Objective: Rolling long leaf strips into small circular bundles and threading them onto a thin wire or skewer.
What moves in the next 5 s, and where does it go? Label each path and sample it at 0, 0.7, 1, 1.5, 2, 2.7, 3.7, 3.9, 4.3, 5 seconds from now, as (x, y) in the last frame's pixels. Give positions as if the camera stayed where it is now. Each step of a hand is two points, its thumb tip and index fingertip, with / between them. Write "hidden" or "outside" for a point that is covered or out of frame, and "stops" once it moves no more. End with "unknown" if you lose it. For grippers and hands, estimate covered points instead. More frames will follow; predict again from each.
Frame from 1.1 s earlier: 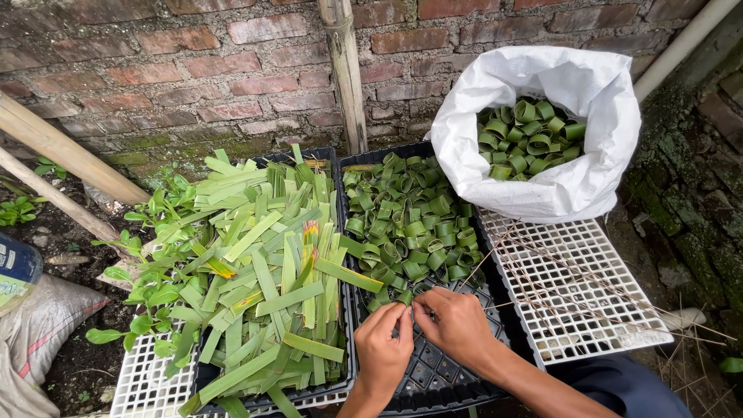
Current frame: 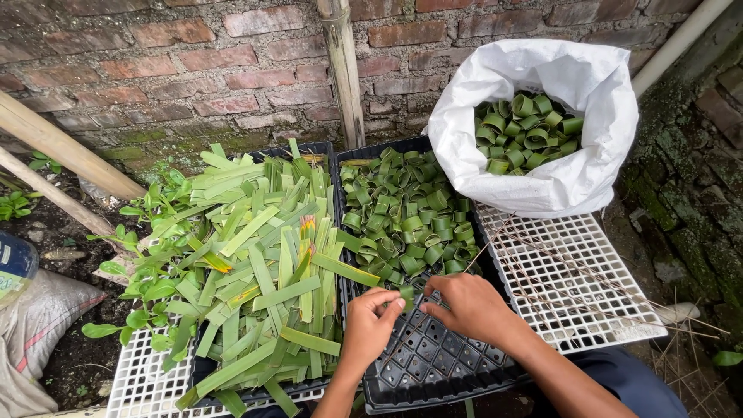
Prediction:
thin wooden skewer: (464, 272) (465, 272) (460, 281) (438, 288) (429, 290) hidden hidden hidden hidden hidden
flat green leaf strip: (286, 293) (286, 293) (286, 293) (286, 293) (286, 293) (286, 293) (287, 280) (311, 278) (409, 293) (400, 297)
left hand: (404, 302)/(407, 294) (411, 308)/(399, 288) (433, 317)/(435, 313) (390, 302)/(393, 309) (420, 323)/(422, 322) (347, 295)/(326, 266) (292, 296)/(300, 277) (309, 277)/(313, 270) (397, 287)/(401, 277) (396, 304)/(402, 299)
right hand: (420, 307)/(428, 293) (435, 307)/(450, 311) (433, 327)/(450, 328) (464, 290)/(461, 289) (444, 323)/(441, 310) (545, 278)/(541, 281) (450, 268)/(444, 242) (449, 280)/(441, 255) (405, 311)/(404, 292) (405, 324)/(402, 325)

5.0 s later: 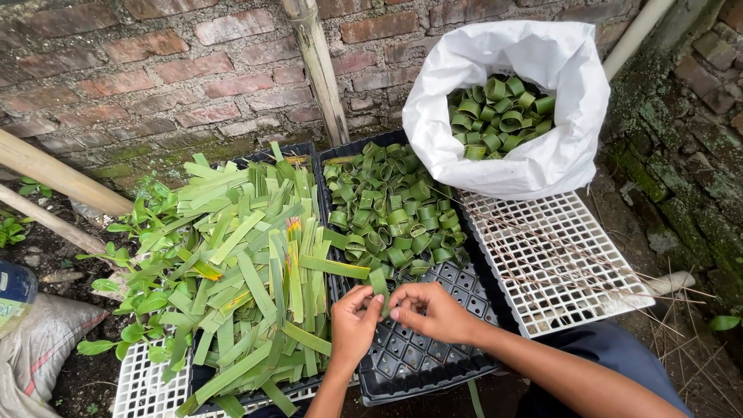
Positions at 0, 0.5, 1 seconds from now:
flat green leaf strip: (380, 290) (370, 305) (375, 309)
left hand: (382, 298)/(387, 293) (365, 292)/(365, 286) (370, 296)/(372, 292)
right hand: (389, 316)/(385, 318) (407, 305)/(398, 305) (478, 224)/(479, 204)

